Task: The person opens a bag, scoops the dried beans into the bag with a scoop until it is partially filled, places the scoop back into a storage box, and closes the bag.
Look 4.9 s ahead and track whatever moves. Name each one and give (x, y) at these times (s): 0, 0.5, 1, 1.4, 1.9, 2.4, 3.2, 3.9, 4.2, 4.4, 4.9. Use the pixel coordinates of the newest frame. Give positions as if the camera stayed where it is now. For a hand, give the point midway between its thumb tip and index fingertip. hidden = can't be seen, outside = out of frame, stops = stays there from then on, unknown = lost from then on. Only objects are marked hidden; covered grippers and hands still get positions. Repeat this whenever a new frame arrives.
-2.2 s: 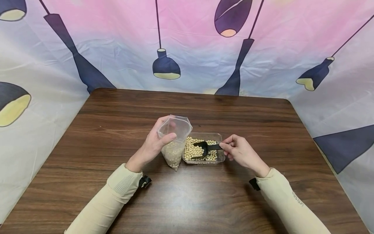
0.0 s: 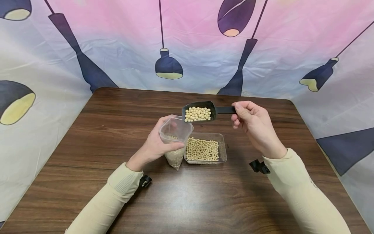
black plastic scoop: (206, 112) (202, 110) (201, 109) (202, 108) (206, 110) (226, 137) (219, 141) (210, 143) (206, 144) stops
right hand: (230, 106) (227, 102) (226, 101) (227, 101) (232, 104) (232, 130) (228, 134) (222, 139) (218, 141) stops

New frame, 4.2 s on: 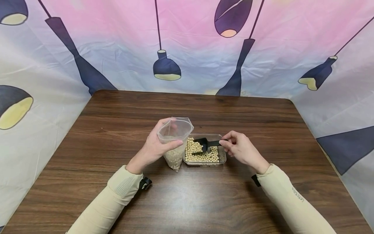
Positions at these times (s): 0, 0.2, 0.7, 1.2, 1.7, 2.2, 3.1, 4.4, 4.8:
black plastic scoop: (205, 145) (204, 145) (204, 147) (206, 146) (214, 136) (216, 117) (203, 112) (199, 118) (217, 126)
right hand: (216, 142) (215, 141) (216, 141) (220, 140) (229, 133) (235, 116) (226, 104) (222, 109) (228, 116)

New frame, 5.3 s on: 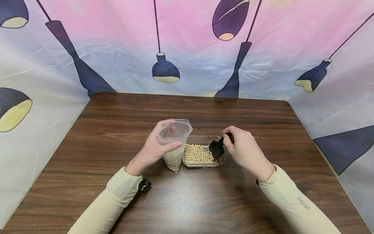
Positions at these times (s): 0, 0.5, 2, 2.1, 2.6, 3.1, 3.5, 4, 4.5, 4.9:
black plastic scoop: (219, 147) (216, 148) (205, 148) (205, 146) (213, 133) (208, 115) (199, 112) (199, 113) (201, 111) (199, 115)
right hand: (219, 135) (223, 137) (219, 145) (220, 144) (228, 132) (227, 112) (220, 106) (221, 104) (224, 103) (222, 107)

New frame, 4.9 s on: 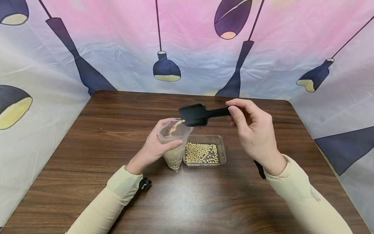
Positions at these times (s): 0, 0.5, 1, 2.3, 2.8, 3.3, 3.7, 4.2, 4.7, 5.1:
black plastic scoop: (200, 114) (225, 126) (219, 144) (204, 147) (214, 134) (214, 114) (204, 112) (201, 117) (215, 144) (209, 148)
left hand: (174, 131) (174, 132) (174, 132) (174, 132) (174, 132) (174, 132) (174, 132) (174, 132) (159, 123) (163, 120)
right hand: (224, 107) (238, 116) (225, 135) (219, 141) (228, 131) (234, 110) (226, 104) (224, 107) (231, 135) (226, 143)

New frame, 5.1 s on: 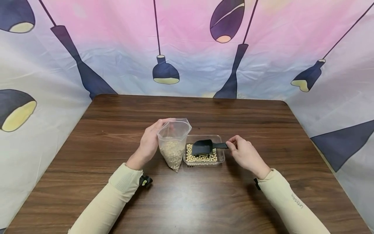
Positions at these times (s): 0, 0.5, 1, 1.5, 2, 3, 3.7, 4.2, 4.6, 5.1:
clear zip bag of beans: (174, 144) (171, 145) (162, 145) (164, 139) stops
black plastic scoop: (207, 147) (191, 150) stops
left hand: (162, 120) (163, 122) (145, 124) (141, 128) (144, 131) (154, 131) (155, 132) (158, 131) (158, 129) (150, 132)
right hand: (224, 142) (166, 147) (172, 139) (177, 125) (177, 129) (168, 129) (160, 131) (160, 129) (166, 130) (174, 131)

